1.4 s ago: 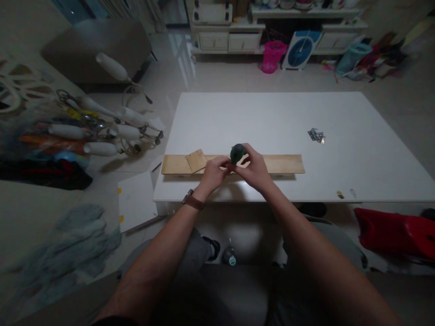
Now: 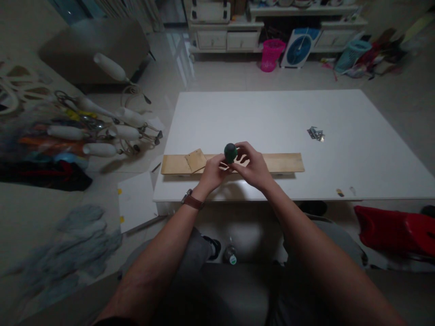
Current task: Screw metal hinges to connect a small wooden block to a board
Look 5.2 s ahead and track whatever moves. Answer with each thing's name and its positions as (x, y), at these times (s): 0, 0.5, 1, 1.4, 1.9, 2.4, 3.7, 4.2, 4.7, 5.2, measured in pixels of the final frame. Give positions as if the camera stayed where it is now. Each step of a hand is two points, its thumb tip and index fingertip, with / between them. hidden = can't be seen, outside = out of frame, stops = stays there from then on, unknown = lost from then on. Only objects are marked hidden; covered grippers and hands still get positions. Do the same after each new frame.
green-handled screwdriver: (230, 153) (232, 154) (273, 139) (295, 140) (306, 141) (300, 140) (240, 139) (232, 143) (229, 146) (227, 148)
small metal screw: hidden hidden hidden hidden hidden (250, 178) (224, 168) (223, 170) hidden hidden
left hand: (232, 168)/(234, 163) (231, 166)/(234, 166) (234, 170)/(237, 168) (250, 189)/(259, 185) (247, 186)/(248, 190) (252, 183)/(251, 177) (224, 168)/(221, 157) (223, 169)/(222, 161) (225, 169)/(223, 163) (226, 163)/(221, 165)
right hand: (230, 164)/(231, 150) (225, 163)/(232, 156) (257, 143)/(263, 137) (278, 142)/(286, 137) (289, 143)/(295, 138) (284, 143)/(291, 145) (233, 149)/(237, 135) (231, 155)/(231, 140) (225, 157)/(227, 145) (223, 160)/(223, 148)

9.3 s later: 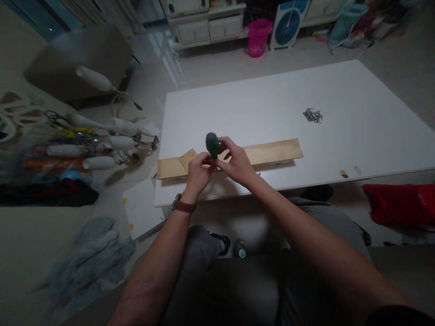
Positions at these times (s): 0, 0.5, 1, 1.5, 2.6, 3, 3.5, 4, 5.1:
right hand: (212, 160)/(212, 144) (217, 158)/(212, 143) (213, 160)/(210, 143) (214, 159)/(211, 143) (216, 161)/(209, 143) (215, 161)/(209, 144) (214, 160)/(211, 145) (215, 160)/(209, 144) (214, 160)/(217, 157)

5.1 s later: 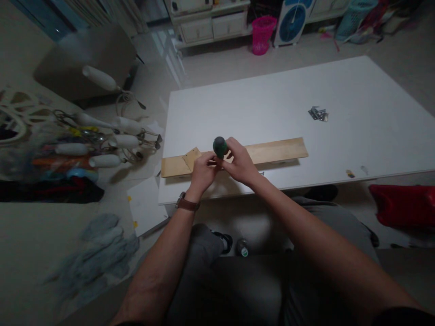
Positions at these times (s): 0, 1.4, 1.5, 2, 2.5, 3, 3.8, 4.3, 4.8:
green-handled screwdriver: (220, 149) (279, 123) (282, 130) (281, 152) (280, 150) (284, 147) (279, 149) (281, 146) (292, 138)
small square wooden block: (191, 158) (191, 158) (191, 158) (191, 158) (191, 158) (191, 158) (191, 158) (206, 159) (202, 160)
small metal screw: hidden hidden hidden hidden (258, 173) (251, 171) (243, 173) (247, 170) (245, 167)
left hand: (222, 163)/(224, 160) (202, 166)/(197, 152) (202, 166)/(197, 152) (203, 164)/(196, 152) (203, 164)/(198, 151) (240, 174)/(241, 168) (245, 175)/(248, 178) (215, 164)/(209, 150) (209, 166)/(194, 151)
right hand: (218, 159)/(221, 156) (259, 132)/(262, 125) (266, 139)/(270, 134) (270, 159)/(277, 158) (267, 156)/(275, 157) (265, 153)/(273, 154) (259, 156)/(266, 154) (261, 154)/(269, 151) (273, 141)/(279, 142)

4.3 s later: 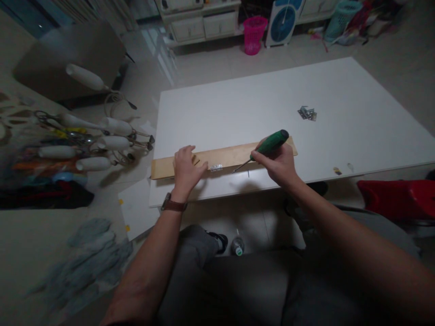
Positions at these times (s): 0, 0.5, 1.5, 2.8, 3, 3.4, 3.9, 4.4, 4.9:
green-handled screwdriver: (268, 146) (278, 138) (293, 127) (277, 133) (274, 135) (269, 136) (254, 140) (245, 145) (235, 146)
small square wooden block: (195, 160) (192, 162) (235, 186) (221, 183) stops
small metal screw: (236, 170) (233, 167) (238, 154) (232, 163) (231, 164) (228, 168) (221, 171) stops
left hand: (206, 165)/(199, 151) (200, 167)/(185, 153) (234, 184)/(230, 179) (215, 179)/(208, 173) (215, 179)/(208, 172) (217, 178)/(215, 177) (212, 174)/(213, 177) (216, 172)/(216, 172) (218, 172)/(217, 173)
right hand: (249, 154)/(257, 151) (260, 142)/(267, 143) (279, 125)/(285, 128) (261, 134)/(267, 136) (257, 136)/(263, 138) (253, 138)/(259, 139) (235, 144)/(245, 143) (230, 151)/(240, 153) (221, 155)/(229, 150)

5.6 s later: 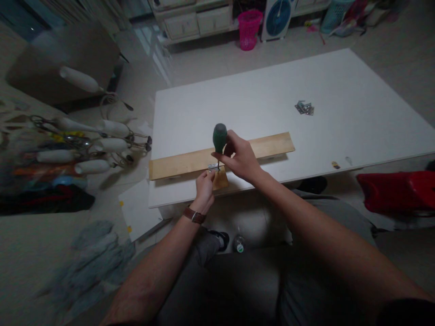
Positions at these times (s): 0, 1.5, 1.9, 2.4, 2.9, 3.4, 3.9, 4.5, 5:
right hand: (212, 155)/(220, 146) (215, 154)/(212, 146) (210, 155)/(216, 146) (211, 156)/(211, 146) (212, 154)/(212, 143) (210, 157)/(212, 143) (209, 156)/(215, 147) (208, 157)/(213, 144) (212, 156)/(211, 144)

